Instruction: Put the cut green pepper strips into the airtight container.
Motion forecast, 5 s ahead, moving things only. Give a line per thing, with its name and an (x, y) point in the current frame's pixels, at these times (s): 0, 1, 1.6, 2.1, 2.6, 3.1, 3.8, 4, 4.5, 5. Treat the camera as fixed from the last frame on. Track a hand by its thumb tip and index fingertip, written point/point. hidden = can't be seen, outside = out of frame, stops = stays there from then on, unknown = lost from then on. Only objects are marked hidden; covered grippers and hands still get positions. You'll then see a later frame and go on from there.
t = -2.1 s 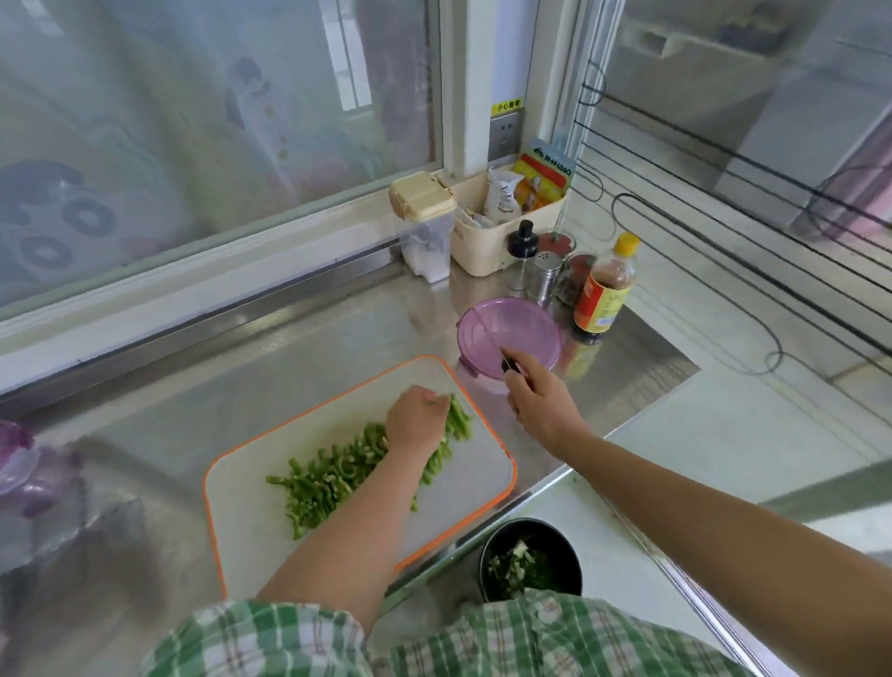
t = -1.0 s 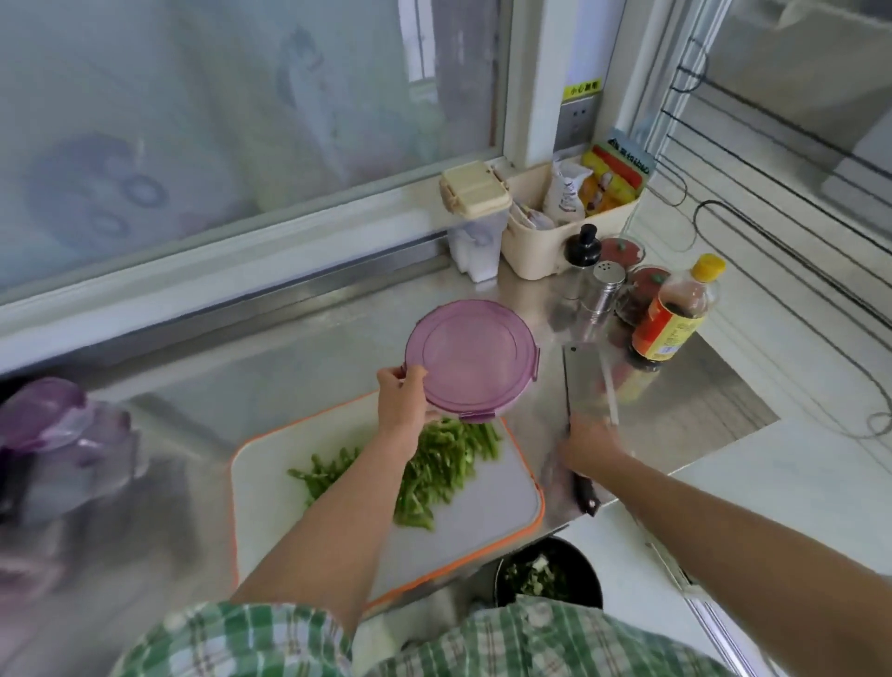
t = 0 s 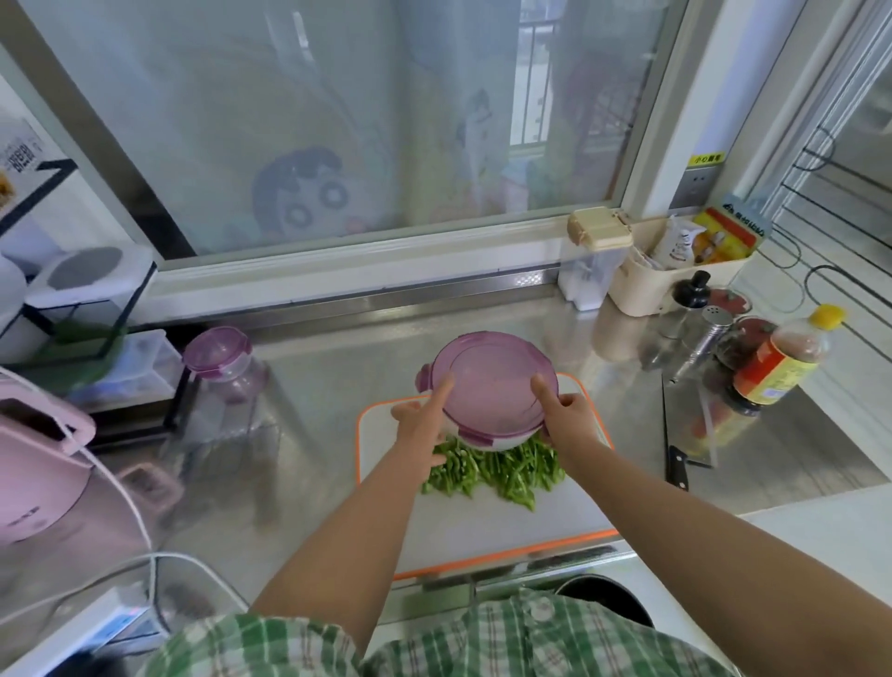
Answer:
large purple snap-lock lid: (492, 384) (487, 434) (498, 445) (529, 451) (561, 395) (566, 398) (638, 372) stops
clear round plastic container: (492, 401) (484, 443) (494, 451) (526, 455) (538, 404) (539, 403) (520, 369) (533, 372) (651, 414) (671, 419)
left hand: (455, 373)/(430, 403) (462, 416)/(449, 410) (475, 413)/(459, 420) (516, 415)/(483, 419) (498, 365)/(560, 402) (531, 369)/(506, 386) (468, 353)/(514, 366) (477, 356)/(525, 372) (599, 433)/(597, 448) (628, 511)/(641, 494)
right hand: (530, 377)/(554, 408) (515, 365)/(525, 384) (506, 394)/(511, 410) (551, 404)/(552, 427) (583, 391)/(560, 422) (561, 386)/(570, 367) (650, 381)/(647, 381) (629, 377)/(625, 395) (673, 464)/(661, 462) (704, 465)/(695, 452)

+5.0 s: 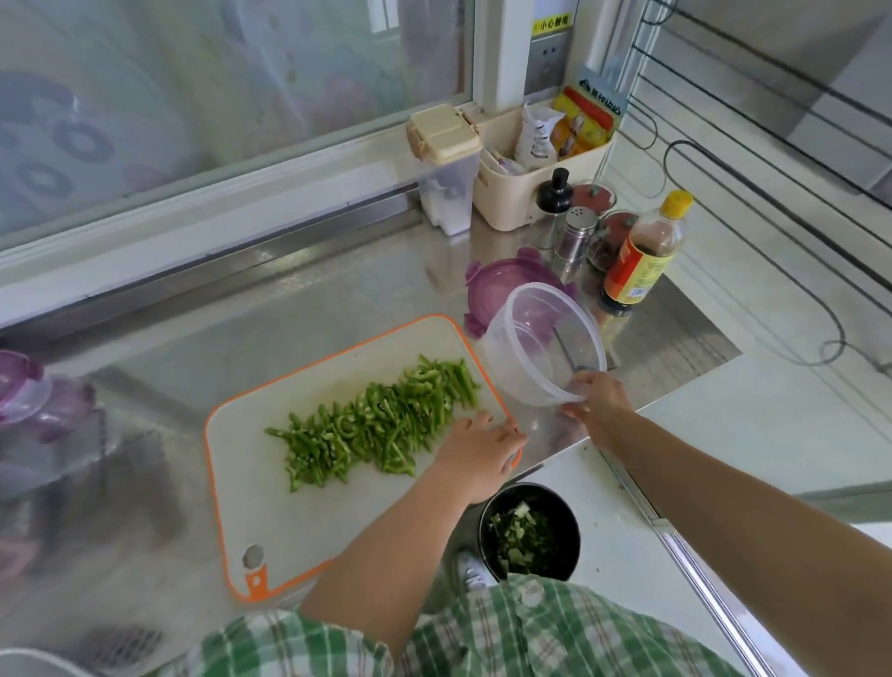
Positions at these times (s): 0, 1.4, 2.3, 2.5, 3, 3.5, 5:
clear round plastic container: (541, 346) (549, 371) stops
white cutting board with orange rim: (360, 447) (359, 441) (361, 444) (355, 453) (314, 499) (305, 517) (326, 504)
cut green pepper strips: (376, 423) (385, 414) (390, 413) (384, 422) (352, 465) (344, 483) (357, 467)
left hand: (507, 454)/(521, 429) (269, 552)/(234, 555) (259, 576)/(256, 561) (263, 574)/(245, 574) (214, 634)/(152, 655) (324, 610)/(327, 600) (330, 602)/(336, 605)
right hand: (576, 386)/(567, 374) (497, 454)/(513, 427) (478, 465)/(517, 442) (476, 473)/(514, 452) (467, 508)/(498, 502) (431, 541)/(444, 544) (461, 516)/(467, 518)

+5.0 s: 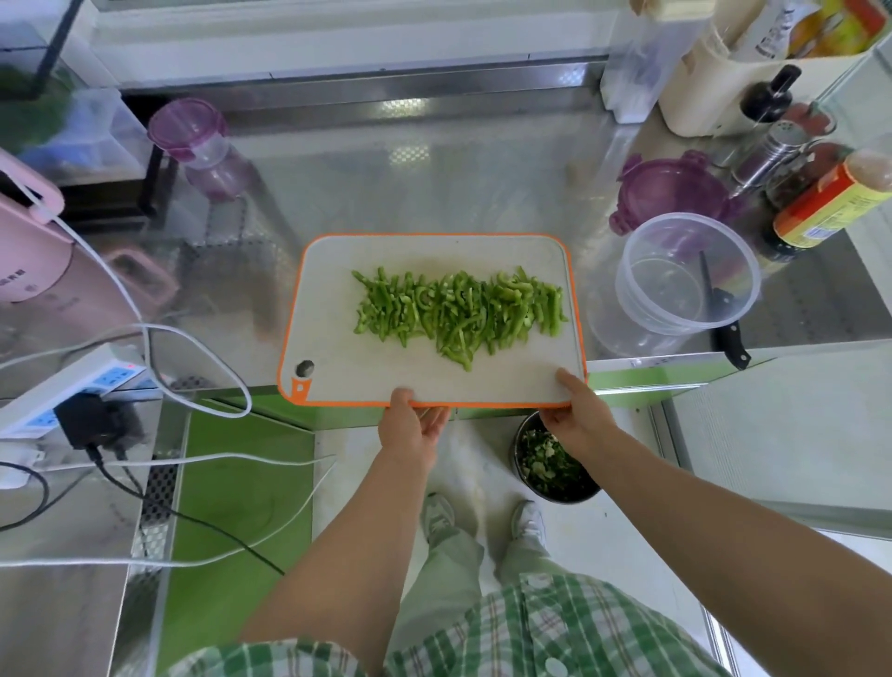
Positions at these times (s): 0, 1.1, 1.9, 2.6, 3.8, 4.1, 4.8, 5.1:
clear round plastic container: (686, 276) (686, 276) (686, 276) (686, 276) (681, 273) (616, 271) (570, 268) (575, 263)
white cutting board with orange rim: (435, 318) (471, 341) (455, 355) (444, 332) (465, 284) (418, 293) (356, 302) (354, 295)
cut green pepper strips: (459, 310) (489, 325) (475, 327) (473, 289) (488, 230) (449, 244) (396, 254) (400, 253)
left hand: (418, 392)/(423, 397) (343, 388)/(325, 406) (361, 315)/(347, 295) (355, 250)/(329, 280) (356, 181)/(308, 218) (314, 176)/(260, 210) (257, 164)/(210, 187) (266, 149)/(225, 174)
right hand: (550, 373)/(552, 379) (536, 369)/(530, 372) (539, 368)/(534, 364) (567, 317)/(556, 323) (643, 327)/(633, 307) (554, 325)/(550, 322) (560, 332)/(538, 319) (583, 277)/(589, 267)

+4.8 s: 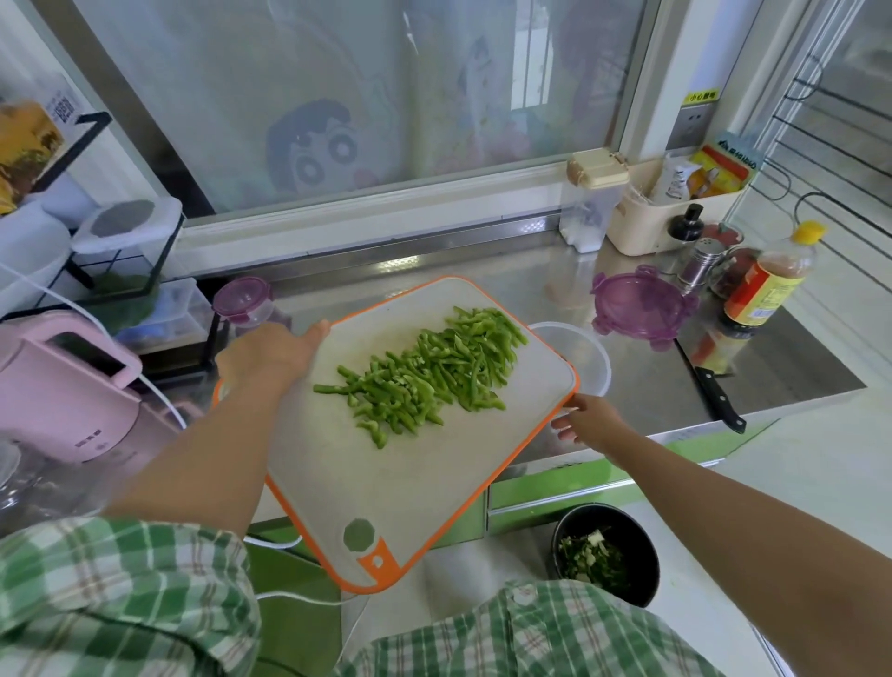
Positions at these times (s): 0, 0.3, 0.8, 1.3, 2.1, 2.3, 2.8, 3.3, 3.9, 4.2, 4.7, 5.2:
clear round plastic container: (570, 366) (586, 355) stops
white cutting board with orange rim: (400, 416) (399, 411) (403, 407) (410, 406) (414, 392) (414, 391) (412, 389) (415, 391) (410, 381) stops
cut green pepper strips: (429, 373) (433, 371) (440, 363) (438, 365) (440, 357) (440, 357) (447, 354) (452, 357) (453, 348) (449, 350) (462, 349) (452, 350)
left hand: (325, 320)/(282, 340) (333, 309)/(293, 329) (342, 290)/(297, 310) (348, 276)/(300, 290) (356, 259)/(308, 267) (357, 260)/(309, 267) (359, 254)/(312, 262) (364, 255)/(314, 263) (366, 243)/(315, 254) (368, 241)/(318, 253) stops
right hand: (575, 420)/(553, 411) (584, 371)/(586, 362) (540, 350)/(543, 328) (491, 326)/(489, 305) (490, 315)/(479, 306) (497, 326)/(482, 318) (514, 304)/(505, 290) (542, 332)/(525, 326) (561, 345)/(557, 352) (505, 333)/(500, 312) (560, 347)/(550, 338) (567, 339)/(561, 323)

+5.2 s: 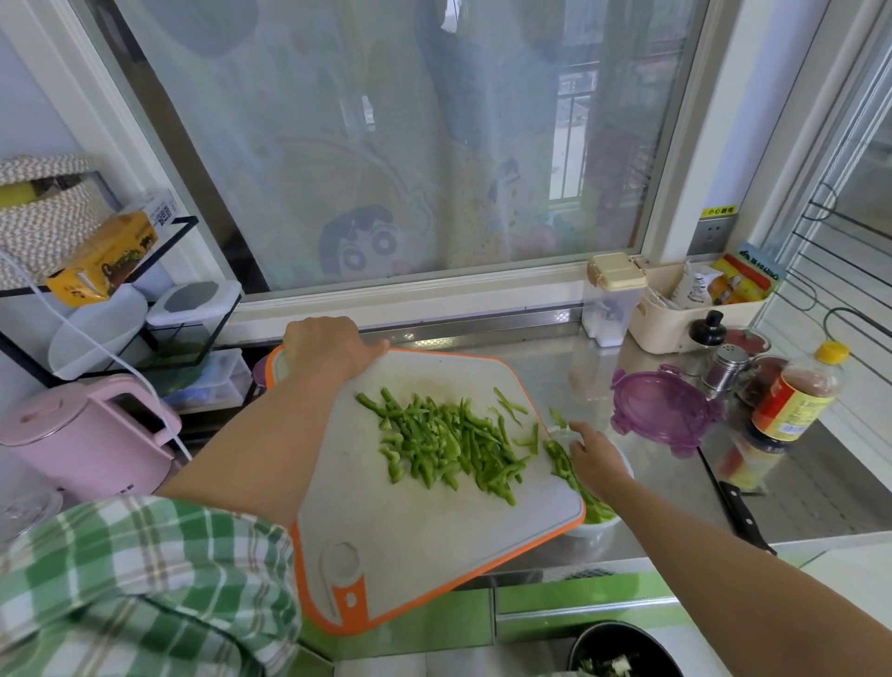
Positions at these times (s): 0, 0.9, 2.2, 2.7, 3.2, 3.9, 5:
cut green pepper strips: (457, 444) (445, 443) (458, 446) (435, 440) (432, 438) (432, 441) (426, 442)
left hand: (388, 337)/(344, 341) (384, 335)/(340, 340) (384, 341)/(342, 346) (382, 340)/(341, 348) (382, 341)/(339, 346) (382, 343)/(339, 349) (361, 346)/(319, 352)
right hand: (576, 441)/(571, 422) (537, 453)/(523, 430) (570, 468)/(566, 452) (512, 452)/(509, 438) (540, 471)/(534, 459) (519, 458)/(517, 425) (550, 476)/(563, 441)

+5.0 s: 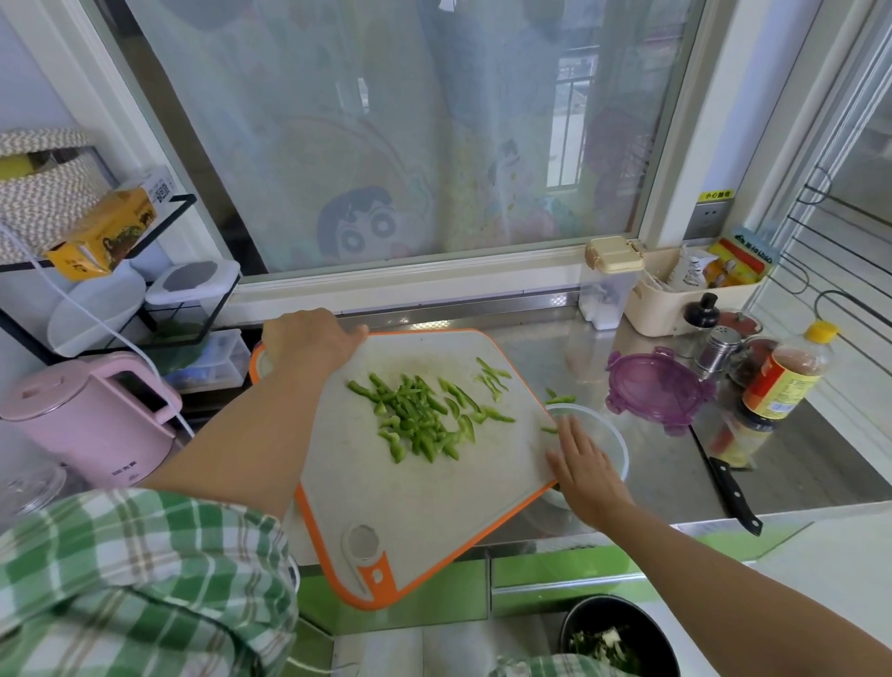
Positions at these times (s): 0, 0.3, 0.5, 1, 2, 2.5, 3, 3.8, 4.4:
white cutting board with orange rim: (404, 449) (404, 453) (404, 454) (408, 459) (416, 463) (409, 456) (394, 457) (405, 481) (400, 476)
cut green pepper strips: (428, 415) (426, 417) (426, 418) (427, 424) (495, 429) (551, 438) (564, 444) (586, 454) (586, 454)
left hand: (364, 321)/(322, 328) (366, 324)/(323, 331) (368, 323)/(327, 330) (376, 327)/(333, 333) (385, 331)/(344, 336) (373, 325)/(334, 330) (351, 329)/(318, 341) (366, 344)/(324, 352) (361, 343)/(322, 346)
right hand: (548, 449)/(560, 417) (561, 456)/(559, 424) (547, 449)/(551, 422) (482, 419)/(488, 373) (474, 428)/(473, 420) (532, 440)/(533, 430) (568, 453)/(564, 437) (504, 419)/(509, 393) (528, 431)/(535, 409)

